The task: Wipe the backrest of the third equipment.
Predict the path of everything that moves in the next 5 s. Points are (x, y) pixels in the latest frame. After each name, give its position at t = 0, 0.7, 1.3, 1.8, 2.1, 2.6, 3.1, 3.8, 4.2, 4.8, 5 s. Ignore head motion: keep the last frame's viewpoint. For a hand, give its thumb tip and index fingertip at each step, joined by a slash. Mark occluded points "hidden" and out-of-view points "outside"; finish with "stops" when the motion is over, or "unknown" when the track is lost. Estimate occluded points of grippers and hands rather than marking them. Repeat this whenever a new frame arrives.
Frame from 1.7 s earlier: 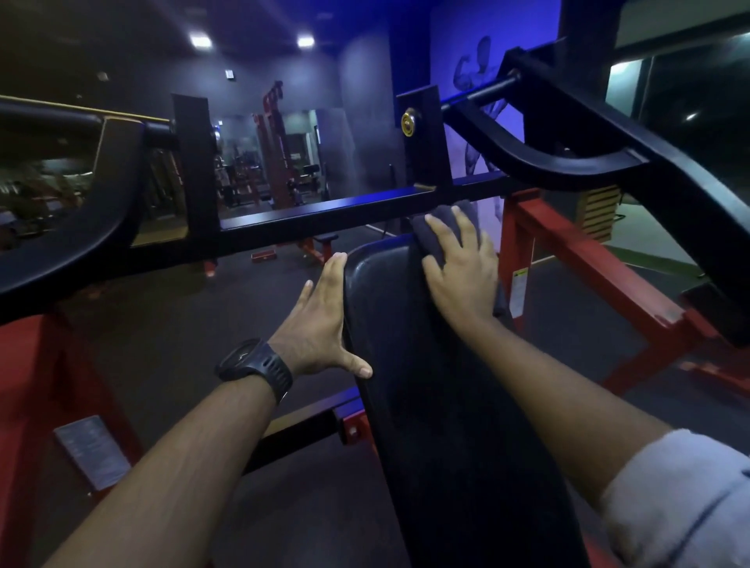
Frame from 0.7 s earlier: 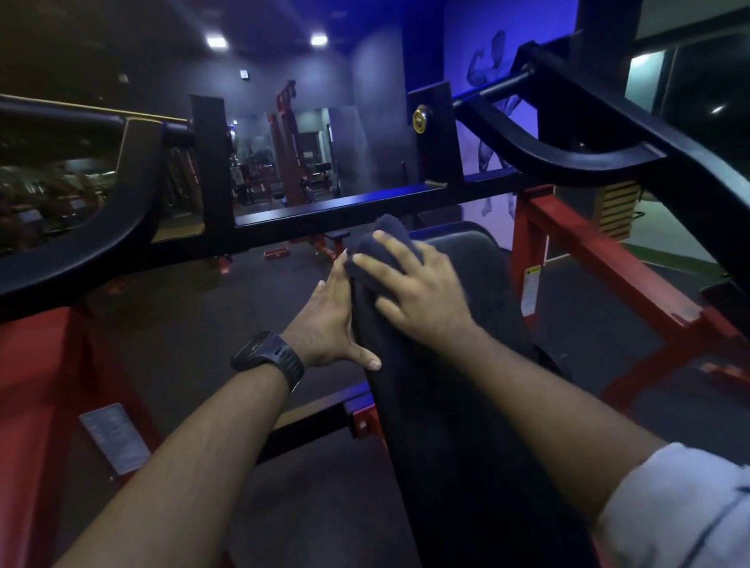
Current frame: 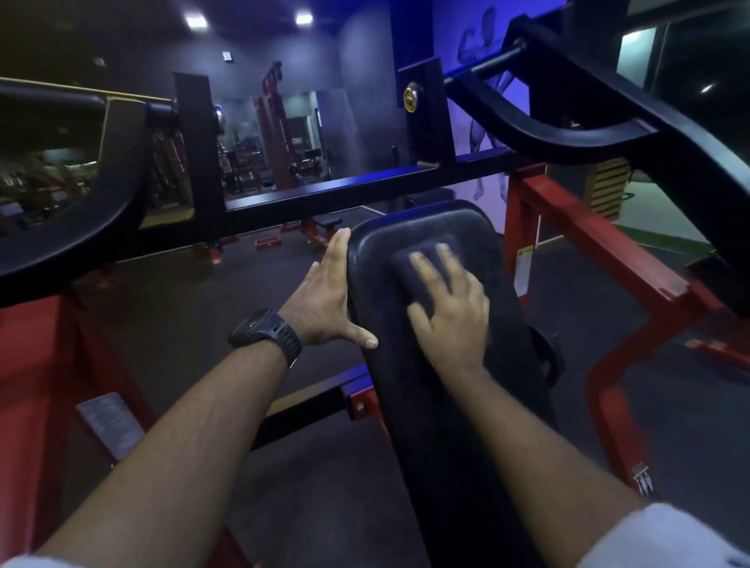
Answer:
dark grey folded cloth: (437, 287) (465, 324) (417, 249) (414, 224) (448, 233) (505, 266) (446, 307) (418, 275) (407, 245) (415, 261) (395, 305)
right hand: (416, 298)/(423, 250) (409, 333)/(427, 287) (376, 264)/(377, 222) (399, 243)/(391, 202) (435, 240)/(447, 196) (482, 259)/(514, 236) (437, 326)/(431, 285) (393, 283)/(390, 240) (384, 261)/(383, 218) (397, 285)/(397, 238) (378, 327)/(367, 290)

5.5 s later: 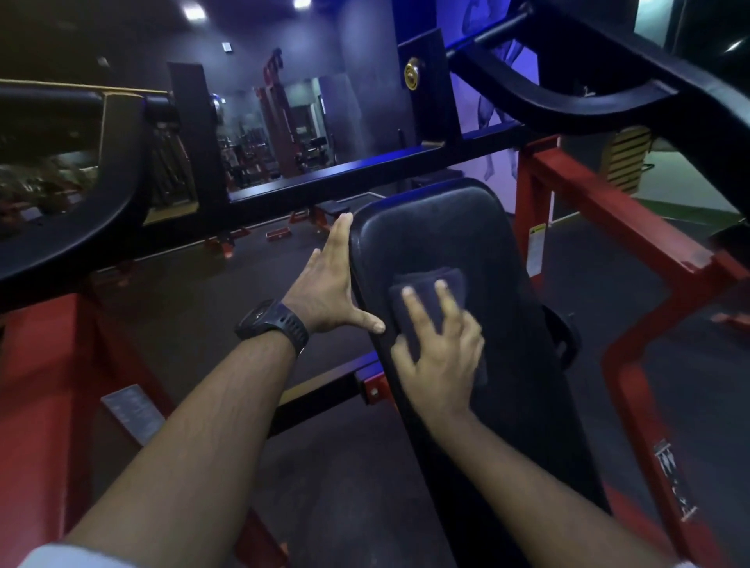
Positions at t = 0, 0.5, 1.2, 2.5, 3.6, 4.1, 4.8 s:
dark grey folded cloth: (434, 321) (472, 324) (480, 316) (395, 241) (405, 290) (413, 297) (424, 220)
left hand: (389, 328)/(348, 214) (392, 345)/(345, 219) (393, 350)/(342, 229) (412, 351)/(348, 240) (408, 349)/(334, 251) (415, 348)/(334, 253) (391, 306)/(344, 270)
right hand: (394, 345)/(395, 298) (446, 336)/(462, 289) (430, 321)/(450, 275) (380, 268)/(357, 231) (405, 315)/(386, 281) (403, 327)/(379, 291) (425, 239)/(410, 196)

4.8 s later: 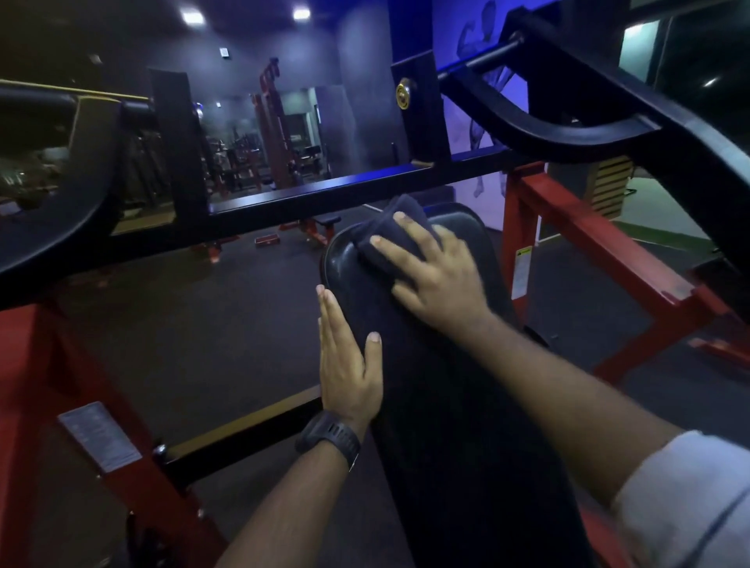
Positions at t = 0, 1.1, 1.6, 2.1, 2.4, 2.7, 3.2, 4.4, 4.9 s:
dark grey folded cloth: (408, 244) (493, 286) (439, 351) (488, 354) (463, 296) (426, 277) (375, 256) (482, 240) (492, 271)
right hand: (408, 263)/(394, 218) (470, 298)/(487, 254) (424, 382)/(419, 340) (448, 363)/(473, 321) (423, 316)/(431, 270) (398, 288)/(400, 242) (377, 277)/(355, 239) (458, 257)/(483, 216) (465, 283)/(485, 243)

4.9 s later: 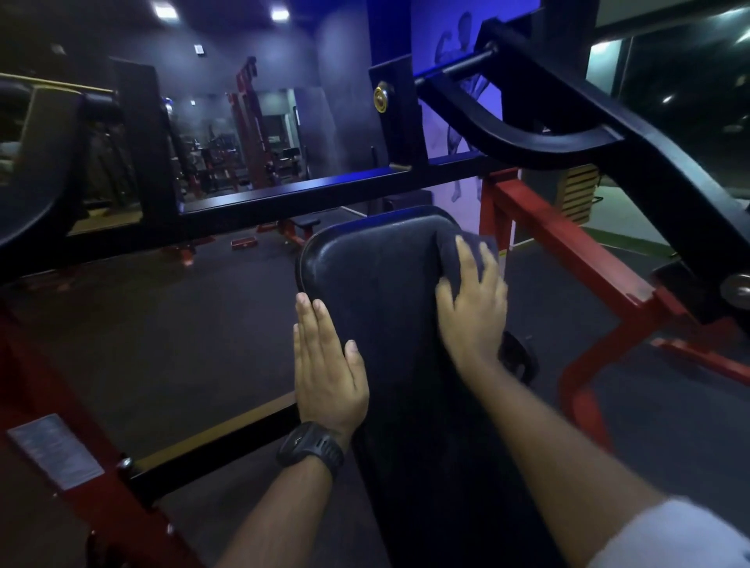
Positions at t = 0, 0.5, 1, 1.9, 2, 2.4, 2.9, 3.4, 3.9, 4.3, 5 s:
dark grey folded cloth: (468, 273) (491, 356) (457, 323) (408, 315) (397, 341) (440, 370) (402, 404) (462, 383) (434, 371) (448, 332) (491, 380)
right hand: (442, 285)/(461, 245) (461, 364)/(480, 323) (429, 325)/(445, 284) (377, 338)/(375, 296) (384, 362)/(375, 323) (416, 378)/(435, 335) (382, 421)/(389, 376) (429, 394)/(461, 355) (426, 391)/(427, 348) (441, 344)/(455, 301) (455, 383)/(487, 349)

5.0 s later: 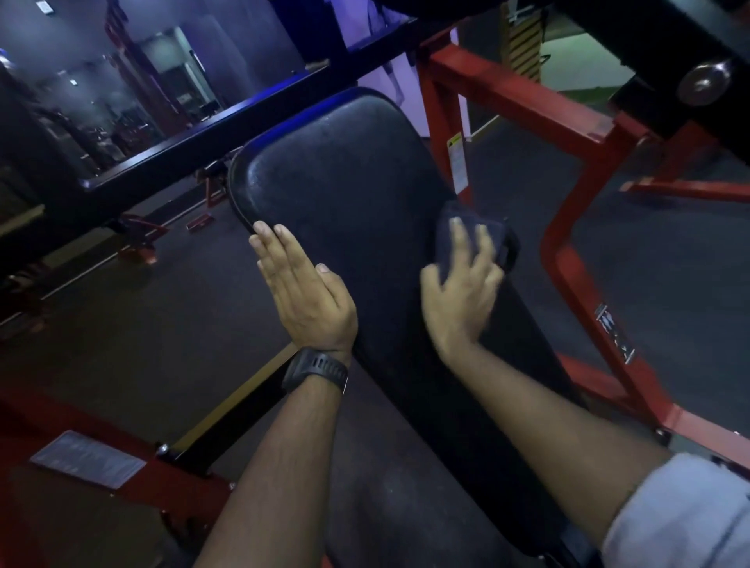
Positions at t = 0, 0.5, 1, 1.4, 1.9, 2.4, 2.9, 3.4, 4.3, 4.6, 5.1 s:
dark grey folded cloth: (469, 253) (422, 314) (415, 325) (429, 325) (451, 269) (459, 203) (434, 283) (457, 315) (420, 327) (450, 286) (470, 250)
left hand: (315, 269)/(273, 231) (317, 270)/(273, 231) (331, 278)/(287, 241) (332, 280)/(289, 241) (332, 279)/(293, 239) (340, 277)/(314, 231) (345, 278)/(337, 230) (348, 276)/(339, 230) (351, 280)/(345, 233) stops
right hand: (435, 268)/(458, 225) (411, 334)/(426, 287) (381, 355)/(393, 303) (418, 358)/(416, 311) (409, 288)/(421, 239) (436, 217)/(459, 171) (399, 320)/(412, 266) (433, 336)/(463, 289) (414, 333)/(444, 286) (432, 305)/(451, 256) (432, 250)/(468, 210)

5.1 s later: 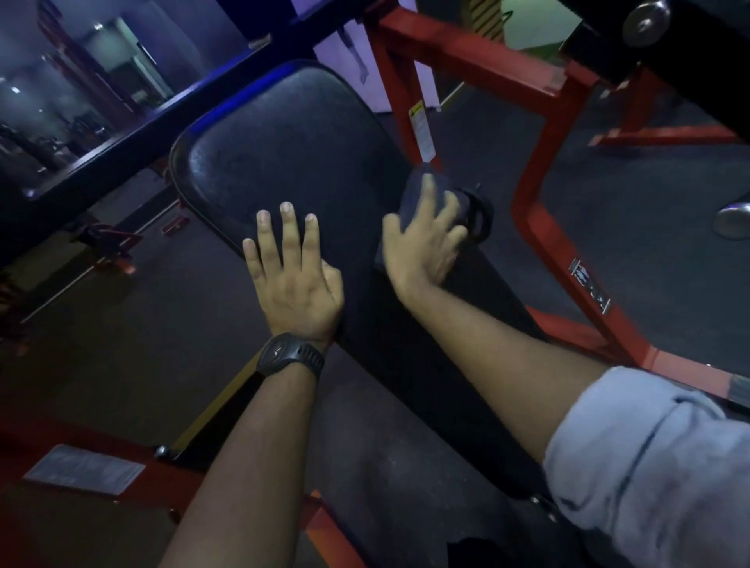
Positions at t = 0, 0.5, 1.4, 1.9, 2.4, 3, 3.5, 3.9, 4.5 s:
dark grey folded cloth: (429, 215) (406, 178) (422, 270) (424, 317) (422, 320) (462, 272) (442, 224) (443, 220) (451, 269)
left hand: (314, 260)/(302, 213) (313, 261)/(300, 213) (315, 259)/(308, 217) (339, 269)/(328, 225) (345, 276)/(339, 232) (345, 277)/(339, 232) (348, 280)/(346, 235) (354, 284)/(352, 240) (364, 284)/(363, 244)
right hand: (392, 220)/(423, 175) (379, 192)/(406, 147) (406, 290)/(432, 246) (388, 336)/(411, 288) (388, 343)/(418, 297) (431, 292)/(458, 252) (429, 240)/(444, 194) (414, 236)/(435, 191) (420, 279)/(455, 245)

